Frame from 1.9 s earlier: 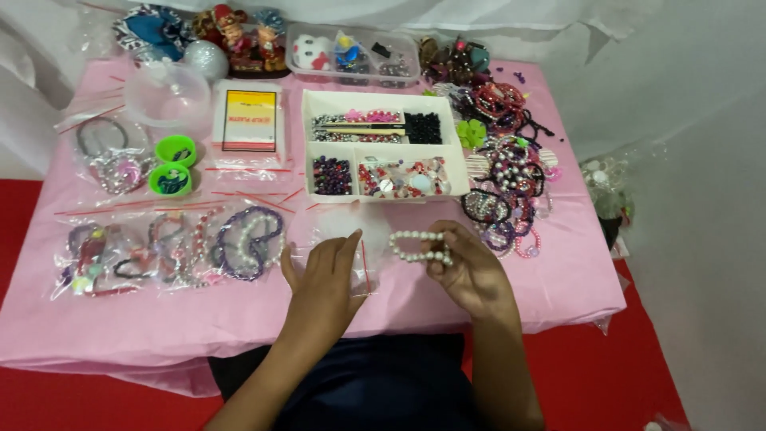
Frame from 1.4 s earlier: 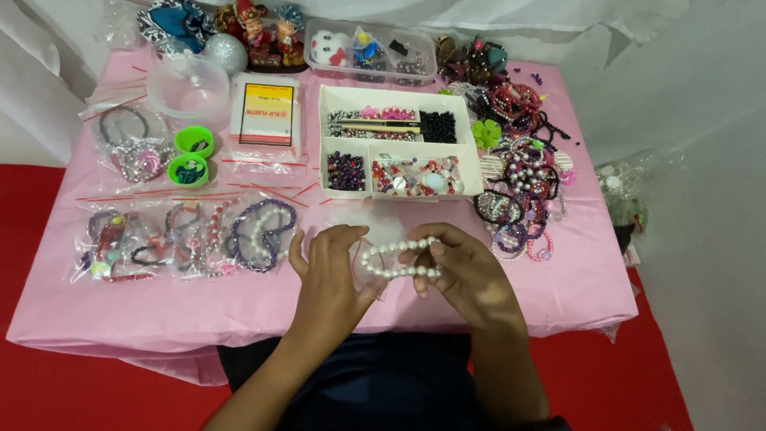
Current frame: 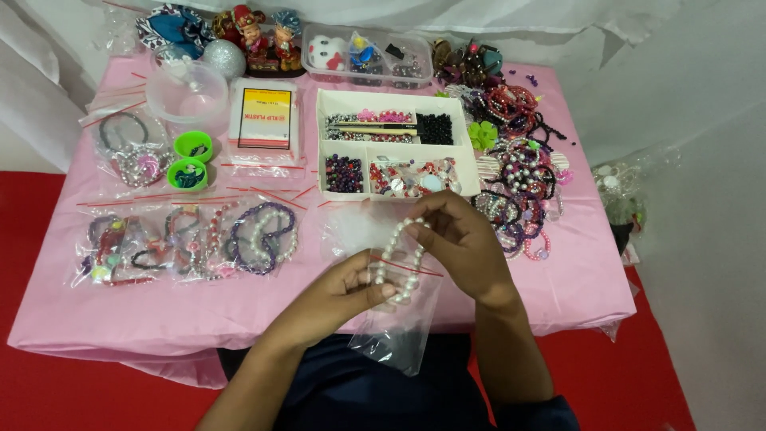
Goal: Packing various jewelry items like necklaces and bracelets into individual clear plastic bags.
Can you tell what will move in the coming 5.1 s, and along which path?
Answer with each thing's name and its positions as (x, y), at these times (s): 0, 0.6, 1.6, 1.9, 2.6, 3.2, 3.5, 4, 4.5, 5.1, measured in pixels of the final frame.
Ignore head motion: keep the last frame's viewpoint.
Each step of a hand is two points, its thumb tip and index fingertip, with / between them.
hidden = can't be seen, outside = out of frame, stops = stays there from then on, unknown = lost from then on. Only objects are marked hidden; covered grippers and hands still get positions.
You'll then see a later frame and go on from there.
white pearl bracelet: (401, 260) (387, 276) (395, 276) (387, 258) (385, 265) (390, 285) (388, 292) (389, 303) (391, 317) (385, 318)
clear zip bag with red seal: (396, 311) (388, 296) (395, 265) (392, 248) (386, 251) (391, 266) (388, 280) (386, 284) (391, 312) (386, 314)
left hand: (391, 286)/(401, 268) (379, 261)/(399, 248) (384, 276)/(394, 262) (372, 265)/(375, 249) (369, 267)/(366, 266) (376, 270)/(377, 251) (358, 256)/(359, 253) (382, 273)/(376, 280) (393, 307)/(389, 304) (377, 302)/(375, 304)
right hand: (413, 230)/(410, 212) (407, 240)/(401, 231) (427, 234)/(423, 223) (412, 236)/(419, 221) (407, 256)/(405, 238) (399, 278)/(399, 272) (399, 284)/(397, 275) (393, 282)/(391, 260) (397, 303)/(399, 311) (409, 306)/(414, 313)

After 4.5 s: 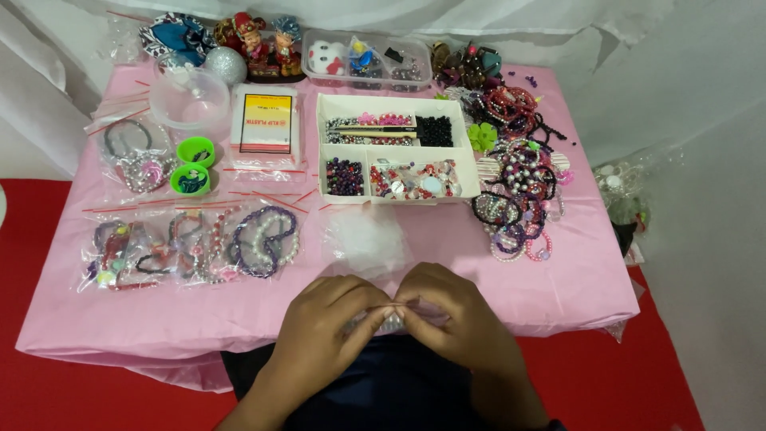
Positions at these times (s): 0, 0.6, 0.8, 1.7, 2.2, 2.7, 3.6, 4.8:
white pearl bracelet: (388, 320) (381, 321) (380, 313) (362, 299) (387, 264) (396, 255) (316, 249) (280, 250)
clear zip bag with red seal: (388, 315) (383, 316) (381, 309) (370, 292) (390, 244) (396, 238) (317, 237) (279, 240)
left hand: (389, 309)/(386, 306) (373, 305)/(372, 306) (362, 301)/(361, 303) (347, 278)/(345, 279) (372, 271)/(373, 249) (377, 283)/(369, 245) (293, 250)/(279, 222) (258, 272)/(257, 252)
right hand: (393, 306)/(396, 313) (406, 309)/(411, 315) (407, 308)/(412, 312) (417, 280)/(416, 279) (401, 262)/(395, 255) (418, 250)/(412, 240) (334, 267)/(345, 239) (287, 263)/(304, 226)

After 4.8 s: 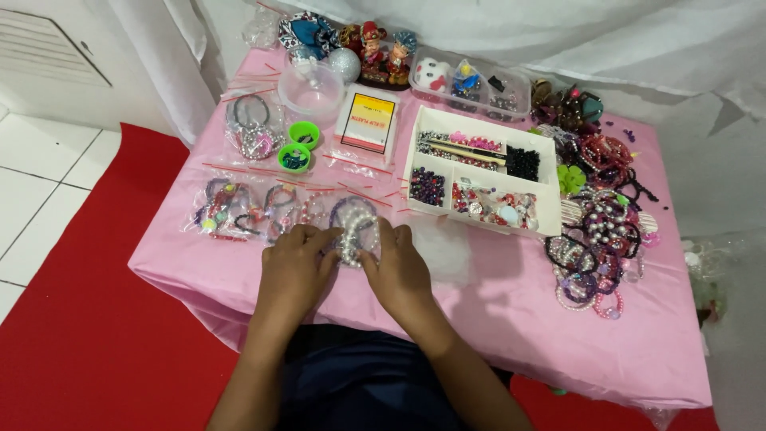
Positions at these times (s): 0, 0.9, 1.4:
left hand: (336, 254)/(337, 235) (326, 222)/(323, 217) (312, 207)/(315, 206)
right hand: (361, 254)/(383, 223) (348, 257)/(376, 224) (345, 260)/(370, 219)

